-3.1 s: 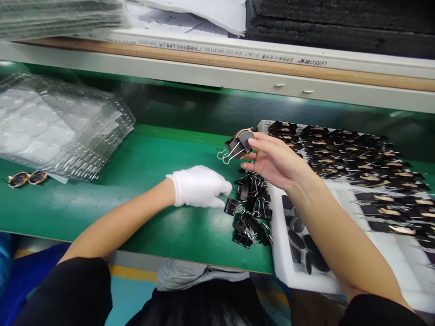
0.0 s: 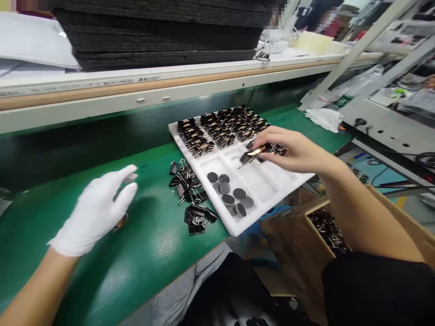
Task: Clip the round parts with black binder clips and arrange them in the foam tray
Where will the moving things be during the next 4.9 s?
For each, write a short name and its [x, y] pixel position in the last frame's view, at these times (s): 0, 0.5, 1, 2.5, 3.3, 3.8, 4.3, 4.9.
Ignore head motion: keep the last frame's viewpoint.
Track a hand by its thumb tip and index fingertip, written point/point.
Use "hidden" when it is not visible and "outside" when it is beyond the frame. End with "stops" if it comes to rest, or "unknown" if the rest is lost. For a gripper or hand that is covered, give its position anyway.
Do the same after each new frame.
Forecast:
gold watch case with dark disc: [256, 151] [283, 160] [280, 159] [301, 165] stops
black binder clip: [246, 158] [271, 165] [270, 165] hidden hidden hidden hidden hidden
gold watch case: [121, 222] [121, 222] [121, 222] [132, 215] [144, 209] [161, 202] stops
dark round disc: hidden hidden hidden [132, 213] [143, 208] [161, 202] stops
right hand: [258, 159]/[252, 156] [280, 159]/[275, 160] [276, 162]/[272, 157] [148, 210]/[140, 201] [230, 271]/[221, 277] [233, 221]/[229, 213] [243, 238]/[239, 239] [130, 139]/[136, 128]

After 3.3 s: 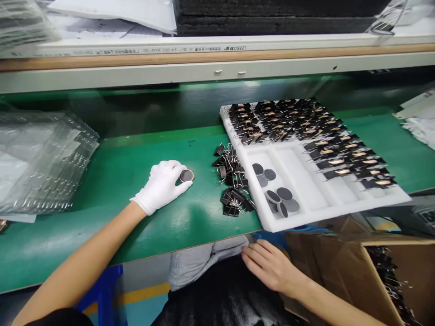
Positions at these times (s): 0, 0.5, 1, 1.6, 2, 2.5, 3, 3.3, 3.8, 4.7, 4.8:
gold watch case: [187, 176] [202, 175] stops
dark round disc: [186, 175] [202, 174] stops
black binder clip: hidden hidden hidden hidden hidden [204, 144] [201, 156] [197, 158] [198, 152] [192, 146] [193, 148]
left hand: [190, 180]/[185, 173] [218, 148]/[215, 140] [208, 138]/[212, 144] [204, 148]/[203, 160] [203, 146]/[206, 147] [200, 148]/[192, 130] [210, 170]/[202, 138] [197, 145]/[199, 144] [193, 141]/[195, 146] [185, 137]/[186, 153] [189, 140]/[183, 161]
right hand: [254, 257]/[242, 258] [260, 217]/[256, 208] [286, 231]/[280, 231] [182, 111]/[189, 102] [217, 129]/[212, 128] [206, 137]/[207, 143] [196, 146]/[206, 154] [185, 143]/[198, 153] [193, 160]/[196, 152] [187, 148]/[192, 151] [190, 149]/[193, 153]

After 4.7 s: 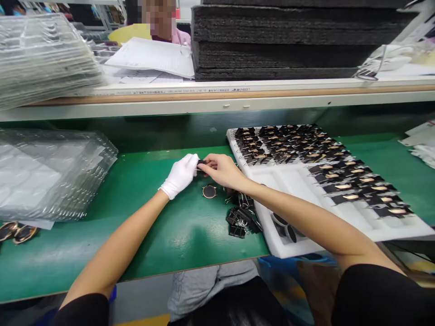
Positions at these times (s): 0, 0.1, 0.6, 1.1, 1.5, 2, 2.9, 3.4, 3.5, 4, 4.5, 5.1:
gold watch case: [209, 192] [209, 192] [209, 192] [208, 189] [209, 180] [209, 174] [209, 180] [199, 178] [200, 179] [206, 192] [218, 203] [208, 184]
dark round disc: [209, 191] [209, 191] [209, 191] [208, 188] [209, 179] [209, 174] [209, 179] [198, 177] [200, 178] [206, 193] [207, 189] [208, 184]
black binder clip: [202, 165] [203, 167] [208, 170] [184, 167] [186, 169] [200, 181] [202, 183] [192, 183] [193, 185] [193, 190] [206, 201] [197, 188]
black binder clip: hidden hidden hidden hidden hidden hidden hidden [223, 191] [223, 191] [200, 178] [210, 188] [220, 175]
left hand: [196, 157]/[196, 170] [200, 159]/[193, 178] [207, 175]/[199, 183] [184, 170]/[177, 184] [186, 173]/[181, 187] [198, 184]/[193, 194] [200, 186]/[196, 194] [195, 176]/[196, 184] [196, 177]/[197, 184] [202, 190]/[202, 190] [220, 207]/[215, 205] [204, 183]/[203, 189]
right hand: [198, 167]/[202, 170] [200, 168]/[203, 171] [207, 170]/[210, 175] [211, 190]/[214, 183] [214, 181]/[212, 177] [210, 176]/[210, 174] [207, 182]/[208, 180] [226, 191]/[218, 188] [222, 193]/[217, 192] [203, 175]/[204, 174] [201, 168]/[210, 187] [221, 154]/[222, 152]

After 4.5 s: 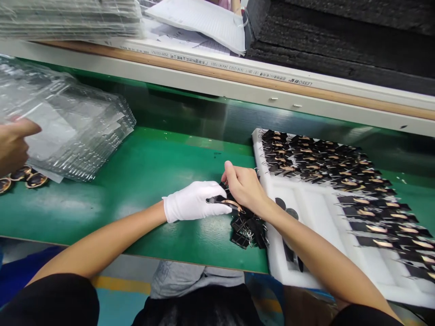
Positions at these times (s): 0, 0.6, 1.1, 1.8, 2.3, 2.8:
gold watch case: [230, 205] [224, 182] [224, 181] [226, 187] [393, 228] [409, 262]
black binder clip: [216, 199] [211, 183] [213, 182] [216, 189] [361, 222] [377, 253]
black binder clip: [225, 187] [238, 175] [234, 180] [234, 186] [421, 239] hidden
left hand: [231, 210]/[224, 206] [221, 180]/[217, 185] [222, 183]/[218, 187] [217, 198]/[219, 176] [210, 180]/[214, 164] [210, 176]/[214, 165]
right hand: [221, 162]/[224, 185] [246, 153]/[248, 151] [248, 151]/[246, 154] [230, 174]/[228, 183] [397, 240]/[376, 223] [415, 262]/[397, 254]

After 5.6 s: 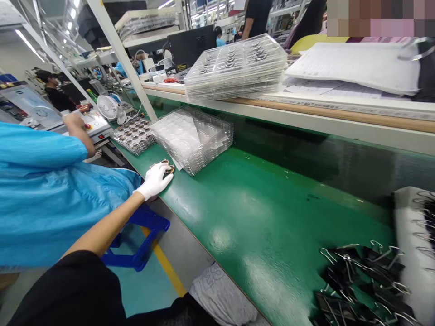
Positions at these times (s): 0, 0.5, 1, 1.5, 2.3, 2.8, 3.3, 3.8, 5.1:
gold watch case: hidden [238, 192] [256, 187] [260, 188] [270, 200] [282, 207] [297, 212] [294, 211] [419, 196]
gold watch case: hidden [258, 198] [287, 191] stops
gold watch case: hidden [264, 218] [288, 209] stops
dark round disc: hidden hidden outside [335, 204] [306, 209] [287, 209] [298, 213] [296, 212] [419, 196]
left hand: [172, 175]/[172, 169] [260, 227]/[264, 217] [256, 197]/[264, 178] [267, 200]/[270, 179] [272, 208]/[278, 197] [287, 220]/[298, 200] [290, 219]/[310, 208] [295, 221]/[306, 210] [321, 210]/[304, 216]

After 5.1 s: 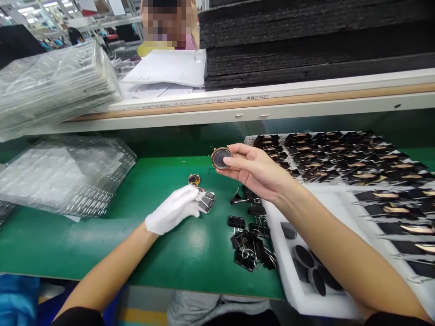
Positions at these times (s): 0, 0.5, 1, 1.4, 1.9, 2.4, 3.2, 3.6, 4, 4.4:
gold watch case: [222, 158] [190, 204] [192, 202] [203, 208] [205, 192] [200, 192] [219, 161] [224, 154] [199, 184] [199, 188]
dark round disc: [222, 158] [190, 204] [192, 202] [203, 207] [205, 191] [201, 191] [219, 161] [224, 154] [199, 184] [199, 188]
black binder clip: [207, 202] [184, 191] [189, 193] [196, 204] [190, 188] [193, 192] [229, 154] [237, 148] [207, 176] [207, 180]
black binder clip: hidden hidden hidden hidden hidden hidden hidden [221, 194] [192, 177] [191, 184]
left hand: [201, 190]/[199, 200] [179, 182]/[180, 188] [190, 192]/[184, 192] [198, 210]/[194, 202] [183, 187]/[183, 189] [185, 188]/[185, 195] [230, 207]/[221, 200] [228, 193]/[220, 195] [196, 175]/[189, 167] [187, 174]/[191, 184]
right hand: [222, 159]/[226, 153] [190, 205]/[194, 196] [191, 205]/[196, 195] [201, 214]/[201, 210] [203, 194]/[205, 187] [197, 198]/[202, 187] [214, 164]/[220, 155] [221, 154]/[224, 150] [196, 183]/[200, 176] [193, 189]/[200, 181]

